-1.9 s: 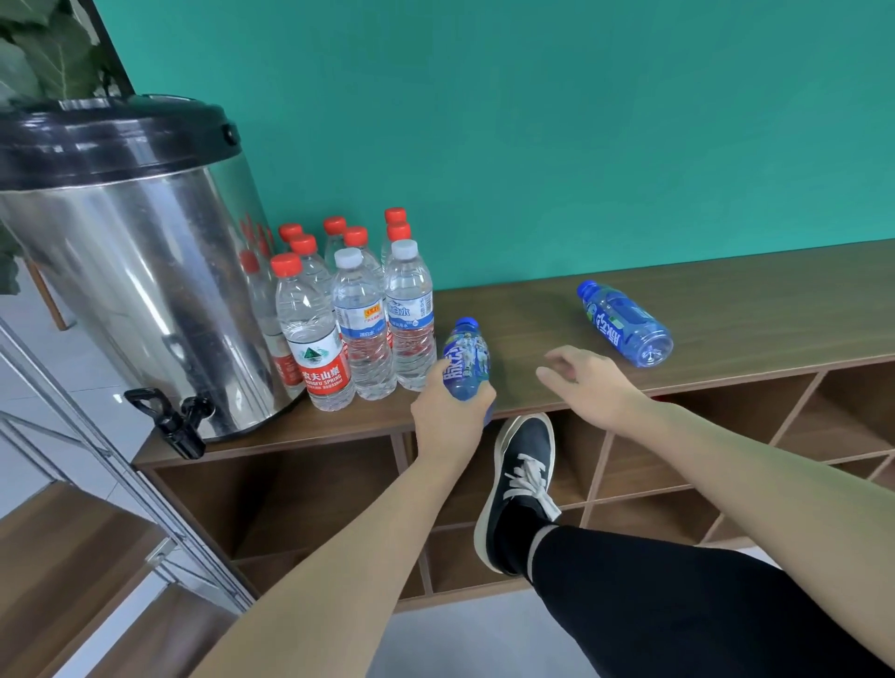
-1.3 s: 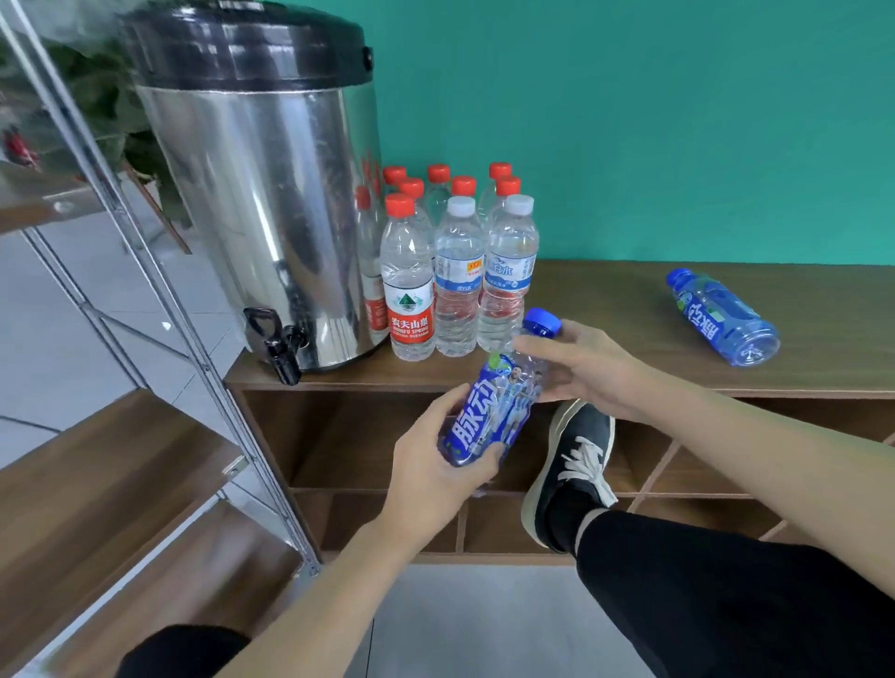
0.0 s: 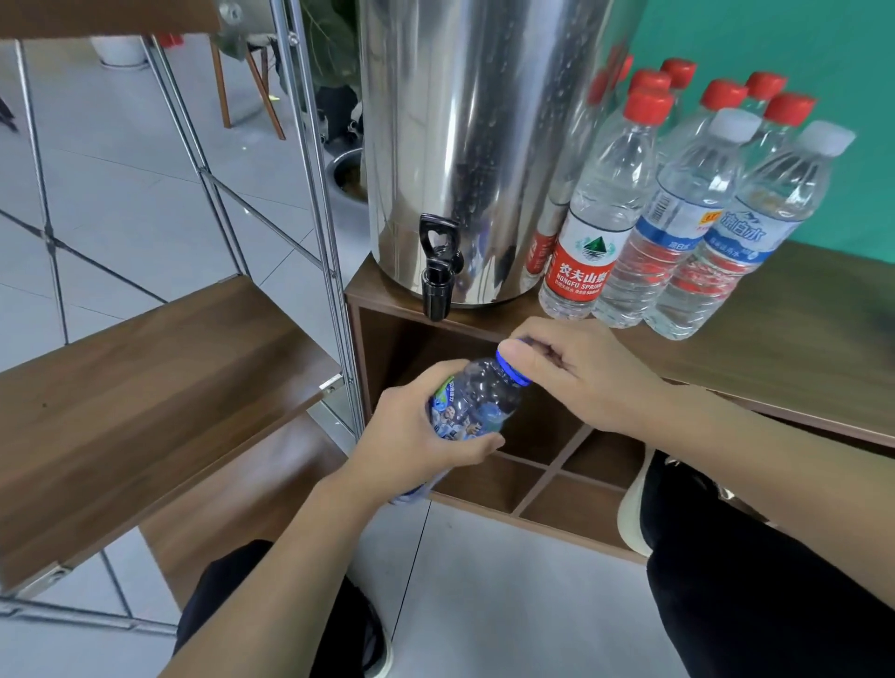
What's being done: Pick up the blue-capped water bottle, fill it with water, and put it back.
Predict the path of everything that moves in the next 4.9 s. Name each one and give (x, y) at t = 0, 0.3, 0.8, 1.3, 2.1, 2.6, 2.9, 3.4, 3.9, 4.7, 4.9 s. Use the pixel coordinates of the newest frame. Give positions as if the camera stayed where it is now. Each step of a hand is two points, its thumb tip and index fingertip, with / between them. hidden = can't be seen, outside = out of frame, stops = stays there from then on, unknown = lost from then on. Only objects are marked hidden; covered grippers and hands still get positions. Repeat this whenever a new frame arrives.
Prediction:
blue-labelled plastic bottle: (461, 412) (472, 409) (480, 408) (463, 401) (438, 403) (426, 371) (429, 365) (430, 361) (430, 361) (434, 358) (435, 350)
blue bottle cap: (513, 365) (527, 370) (535, 375) (544, 332) (532, 325) (524, 321) stops
black dispenser tap lever: (439, 235) (439, 235) (439, 235) (439, 235) (439, 235) (440, 231) (438, 242) (433, 288) stops
left hand: (501, 439)/(479, 371) (503, 445)/(486, 372) (509, 443)/(491, 371) (498, 430)/(465, 369) (478, 404)/(425, 360) (473, 374)/(413, 327) (475, 366)/(422, 317) (475, 364)/(425, 316) (478, 364)/(424, 317) (478, 361)/(430, 325) (477, 352)/(426, 319)
right hand: (507, 344)/(513, 362) (528, 395)/(506, 333) (538, 398)/(514, 351) (526, 343)/(554, 317) (517, 304)/(542, 274) (450, 226)/(446, 218) (445, 233)/(453, 233) (467, 301)/(468, 270) (527, 334)/(555, 308) (529, 336)/(546, 307) (527, 327)/(545, 301)

